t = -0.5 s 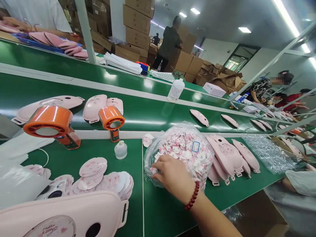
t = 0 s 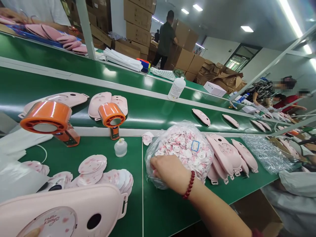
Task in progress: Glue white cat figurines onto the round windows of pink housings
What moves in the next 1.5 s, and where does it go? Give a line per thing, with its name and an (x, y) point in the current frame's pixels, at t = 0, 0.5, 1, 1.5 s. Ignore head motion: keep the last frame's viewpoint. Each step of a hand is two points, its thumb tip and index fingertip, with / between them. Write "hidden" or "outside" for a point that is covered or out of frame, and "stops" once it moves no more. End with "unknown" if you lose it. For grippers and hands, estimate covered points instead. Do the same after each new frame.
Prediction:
right hand: (156, 168)/(153, 167) outside outside/(51, 233) (68, 236)/(88, 185)

